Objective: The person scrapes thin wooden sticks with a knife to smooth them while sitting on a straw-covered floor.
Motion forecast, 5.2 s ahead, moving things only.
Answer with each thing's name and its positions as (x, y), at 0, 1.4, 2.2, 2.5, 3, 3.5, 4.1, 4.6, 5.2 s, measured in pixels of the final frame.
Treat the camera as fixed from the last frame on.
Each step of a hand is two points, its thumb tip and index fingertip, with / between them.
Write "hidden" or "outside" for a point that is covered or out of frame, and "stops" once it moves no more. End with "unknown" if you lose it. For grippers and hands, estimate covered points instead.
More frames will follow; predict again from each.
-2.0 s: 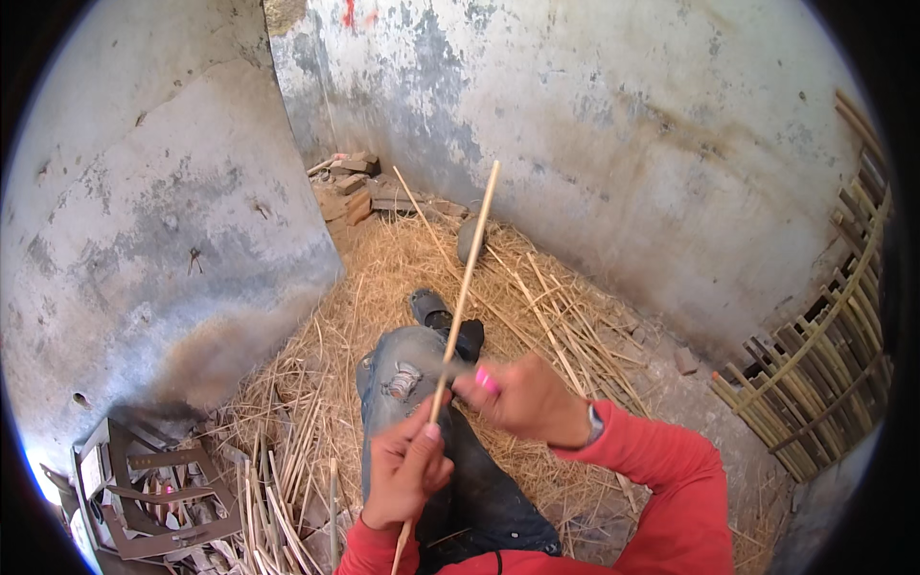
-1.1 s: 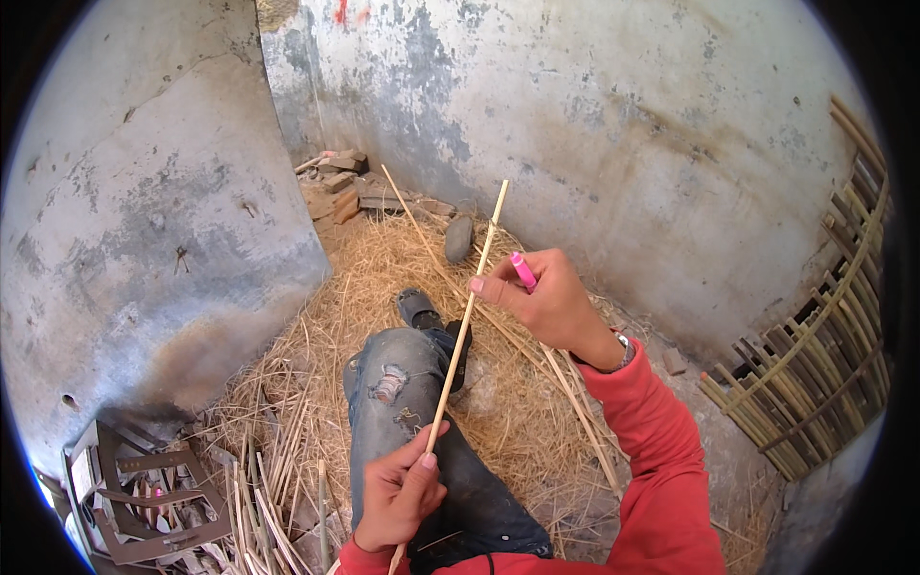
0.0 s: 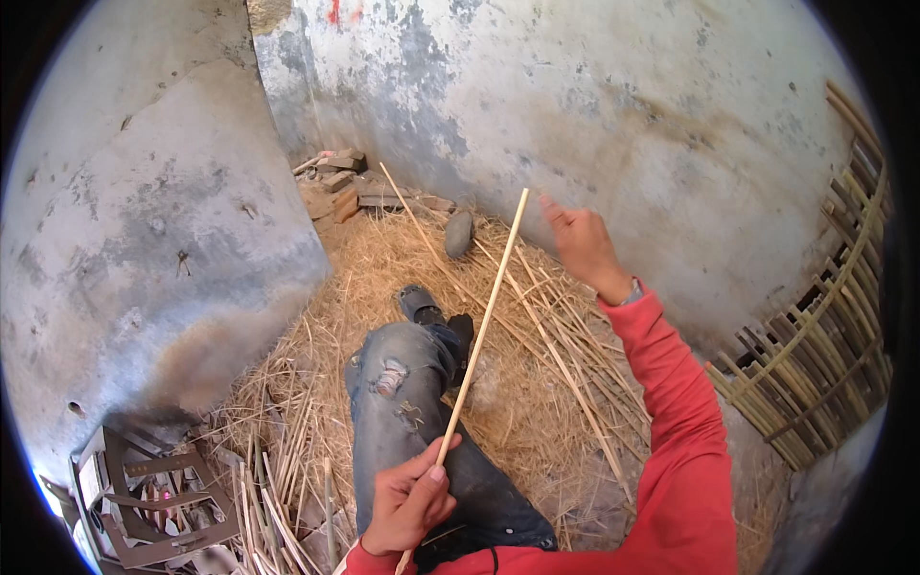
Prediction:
thin pale bamboo stick: (469, 374) (447, 362) (445, 363) (455, 383) (461, 358) (459, 344) (440, 334) (460, 328) (401, 339)
knife with pink handle: (545, 201) (462, 351) (453, 423) (511, 255) (512, 247) (523, 195) (431, 370) (488, 197) (520, 291)
left hand: (440, 467)/(455, 432) (438, 455)/(433, 425) (436, 449)/(438, 416) (444, 471)/(444, 438) (439, 466)/(446, 433) (429, 488)/(445, 466) (429, 472)/(433, 451) (442, 483)/(439, 455) (408, 441)/(404, 415)
right hand: (544, 207)/(558, 238) (465, 354)/(490, 356) (458, 423)/(490, 421) (510, 264)/(538, 290) (493, 274)/(483, 303) (528, 201)/(526, 232) (450, 350)/(470, 356) (497, 210)/(513, 233) (516, 310)/(537, 335)

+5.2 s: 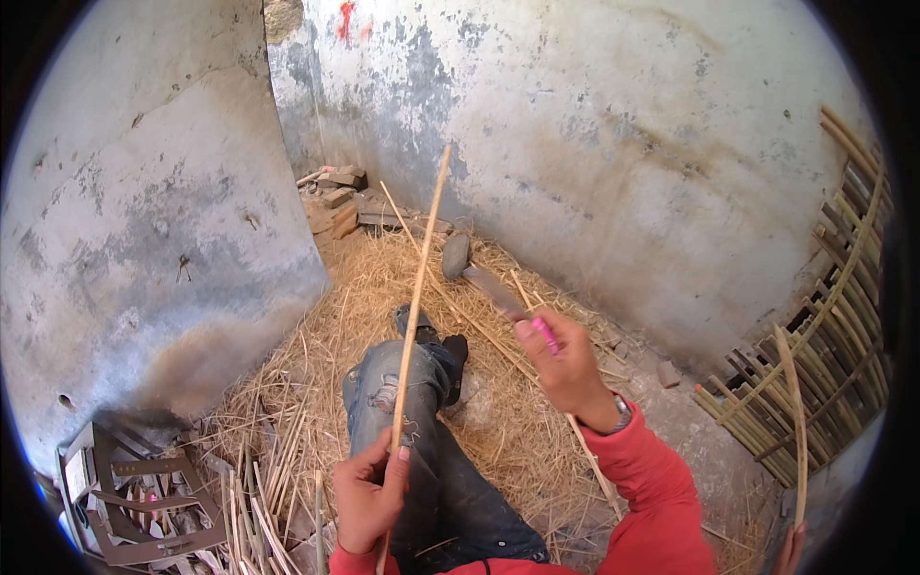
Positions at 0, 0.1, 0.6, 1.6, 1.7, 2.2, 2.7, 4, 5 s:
thin pale bamboo stick: (407, 355) (404, 360) (473, 370) (524, 509) stops
knife with pink handle: (520, 313) (570, 315) (731, 402) (630, 235) (595, 245) (599, 273) (589, 262) (628, 382) (635, 68)
wide pointed bamboo slat: (799, 424) (799, 424) (692, 440) (628, 338) (594, 355) (538, 352) (558, 349) (462, 258) (553, 281)
left hand: (408, 453)/(405, 429) (407, 447)/(401, 423) (440, 511)/(434, 469) (500, 387)/(492, 312) (478, 279)/(463, 233) (465, 231)/(447, 188) (514, 260)/(523, 237) (274, 147)/(296, 125) (529, 223)/(565, 252)
right hand: (517, 331)/(535, 356) (556, 331)/(572, 355) (745, 405)/(721, 382) (606, 273)/(589, 255) (568, 286)/(551, 266) (563, 319)/(545, 294) (550, 298)/(528, 282) (592, 411)/(601, 430) (573, 77)/(580, 124)

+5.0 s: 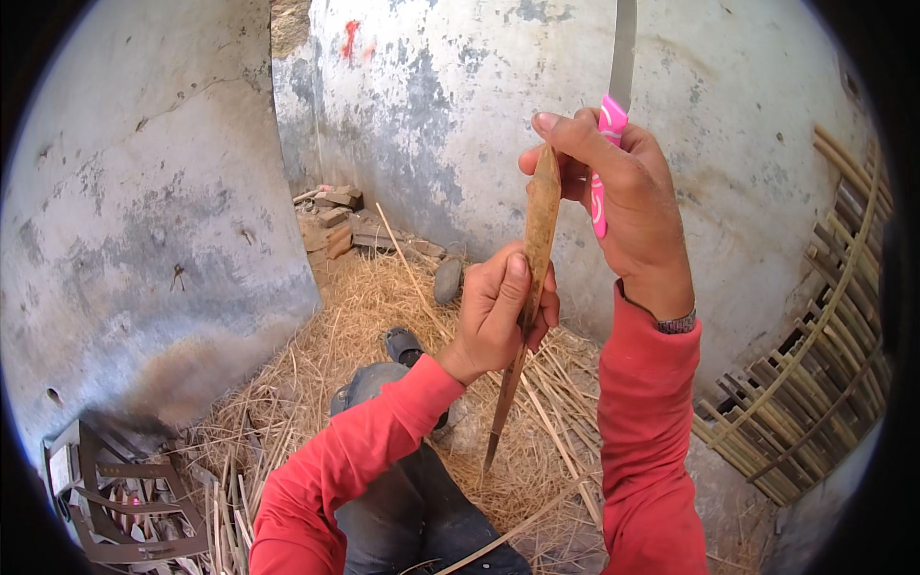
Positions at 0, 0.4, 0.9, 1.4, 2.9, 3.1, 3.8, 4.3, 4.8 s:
thin pale bamboo stick: (515, 530) (515, 530) (515, 530) (515, 530) (507, 536) (497, 542) (464, 424) (472, 414) (466, 402)
knife with pink handle: (617, 98) (593, 120) (578, 146) (566, 326) (743, 458) (755, 472) (770, 472) (744, 421) (565, 305)
wide pointed bamboo slat: (528, 309) (510, 309) (508, 316) (474, 274) (716, 388) (747, 393) (812, 378) hidden hidden
left hand: (511, 251)/(546, 280) (502, 241)/(532, 268) (511, 247)/(530, 271) (485, 292)/(487, 292) (481, 561)/(495, 531) outside/(459, 553) (448, 457)/(463, 437) (440, 458)/(460, 444) (430, 458)/(453, 447)
right hand: (554, 108)/(561, 154) (599, 96)/(620, 171) (578, 107)/(645, 172) (538, 343)/(572, 366) (737, 424)/(735, 423) (757, 436)/(756, 432) (792, 452)/(787, 449) (744, 409)/(728, 402) (518, 308)/(540, 321)

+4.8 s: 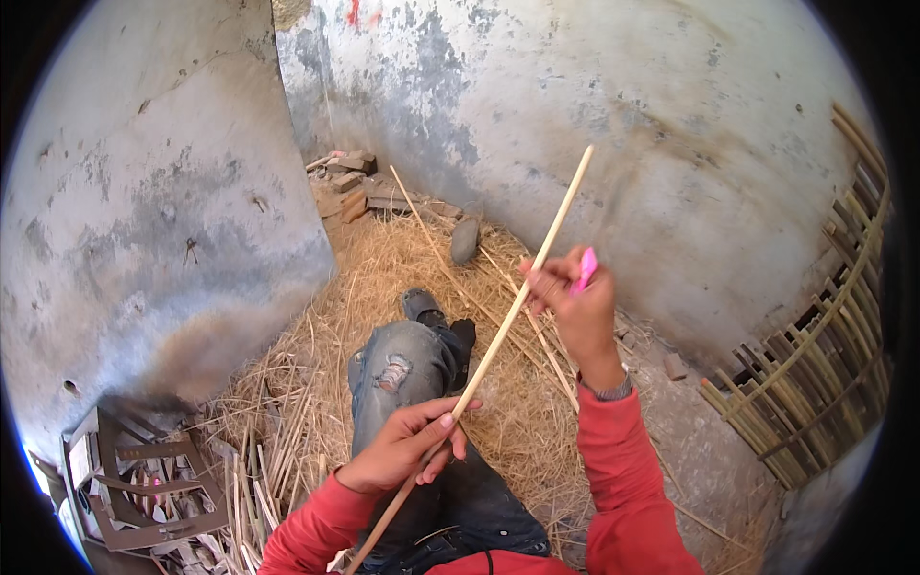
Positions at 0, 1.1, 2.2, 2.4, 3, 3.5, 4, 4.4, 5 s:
thin pale bamboo stick: (489, 355) (440, 339) (424, 335) stops
knife with pink handle: (589, 259) (514, 268) (472, 278) (525, 242) (417, 342) (457, 287) (487, 242) (451, 289) (489, 253)
left hand: (450, 418)/(474, 407) (377, 399)/(376, 388) (371, 397)/(377, 397) (365, 395)/(377, 407) (363, 399)/(377, 415) (366, 405)/(384, 424) stops
right hand: (541, 261)/(563, 275) (504, 290)/(511, 315) (483, 296)/(488, 325) (518, 256)/(520, 284) (436, 338)/(458, 356) (469, 304)/(483, 325) (493, 259)/(502, 284) (472, 295)/(484, 314) (497, 261)/(508, 286)

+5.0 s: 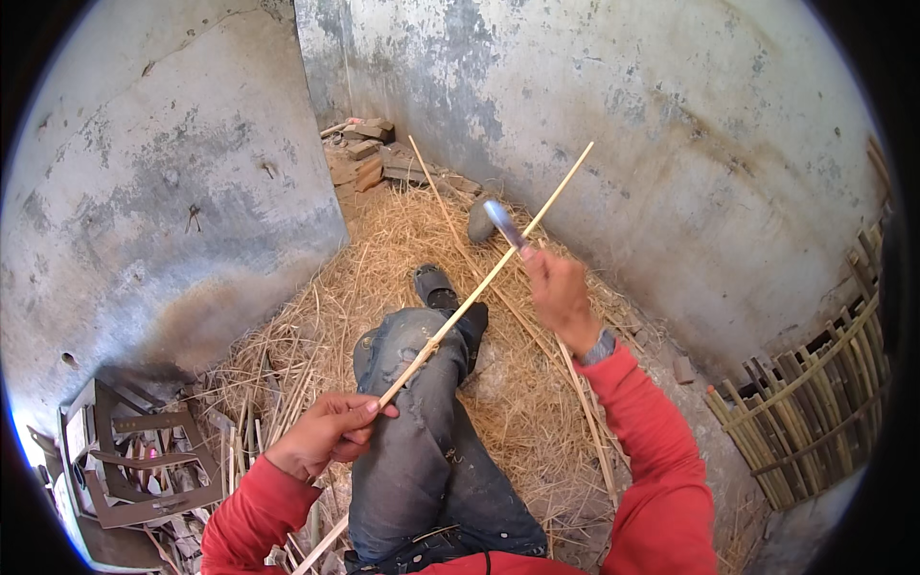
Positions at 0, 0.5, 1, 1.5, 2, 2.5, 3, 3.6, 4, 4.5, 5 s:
thin pale bamboo stick: (446, 328) (451, 323) (433, 322) (449, 320) (445, 317) (441, 325) (454, 321) (438, 365) (431, 370) (436, 364) (456, 347)
knife with pink handle: (516, 240) (453, 309) (488, 236) (431, 341) (574, 145) (515, 216) (483, 288) (491, 307) (494, 309) (483, 307) (484, 292)
left hand: (372, 407)/(392, 417) (370, 406)/(390, 420) (363, 409)/(386, 423) (373, 411)/(394, 424) (354, 420)/(364, 435) (353, 420)/(368, 434) (366, 417)/(381, 432) (423, 531)/(444, 511) (451, 543)/(460, 526) (450, 533)/(458, 518) (470, 508)/(485, 486)
right hand: (525, 250)/(534, 277) (470, 303)/(483, 327) (499, 239)/(515, 265) (446, 346)/(470, 363) (578, 151)/(582, 177) (524, 223)/(536, 248) (457, 313)/(474, 333) (468, 329)/(500, 331) (463, 333)/(503, 340) (456, 332)/(492, 336) (464, 325)/(498, 322)

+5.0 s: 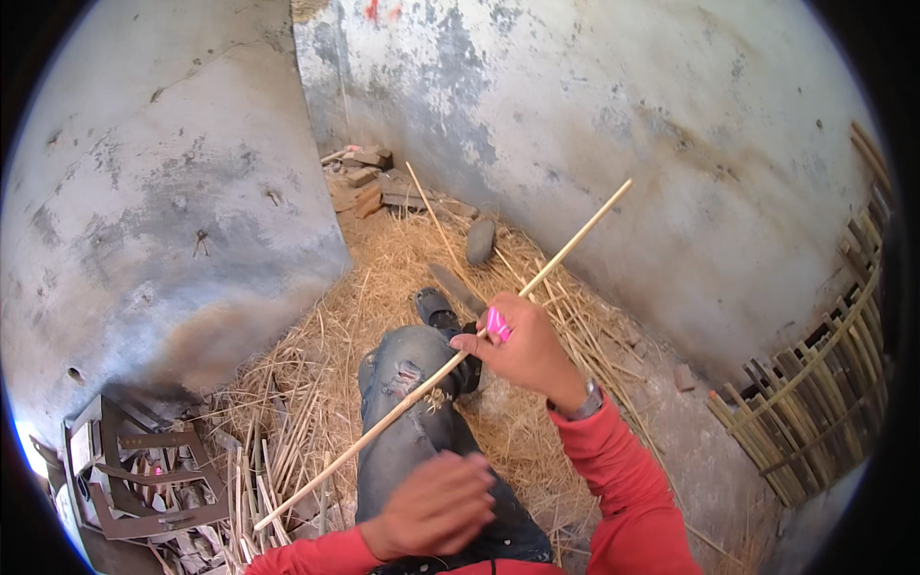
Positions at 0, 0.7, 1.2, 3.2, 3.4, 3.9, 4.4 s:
thin pale bamboo stick: (457, 359) (472, 350) (461, 334) (432, 309) (447, 298) (447, 305) (437, 328)
knife with pink handle: (482, 308) (574, 273) (522, 287) (452, 293) (530, 227) (492, 240) (488, 236)
left hand: (474, 508)/(486, 485) (408, 410)/(427, 388) (413, 387)/(428, 365) (399, 355)/(428, 352) (395, 374)/(425, 367) (410, 367)/(426, 338) (409, 372)/(431, 342)
right hand: (464, 338)/(495, 335) (518, 306)/(542, 313) (483, 331)/(526, 336) (470, 291)/(484, 321) (534, 236)/(523, 273) (462, 256)/(463, 276) (497, 237)/(510, 260)

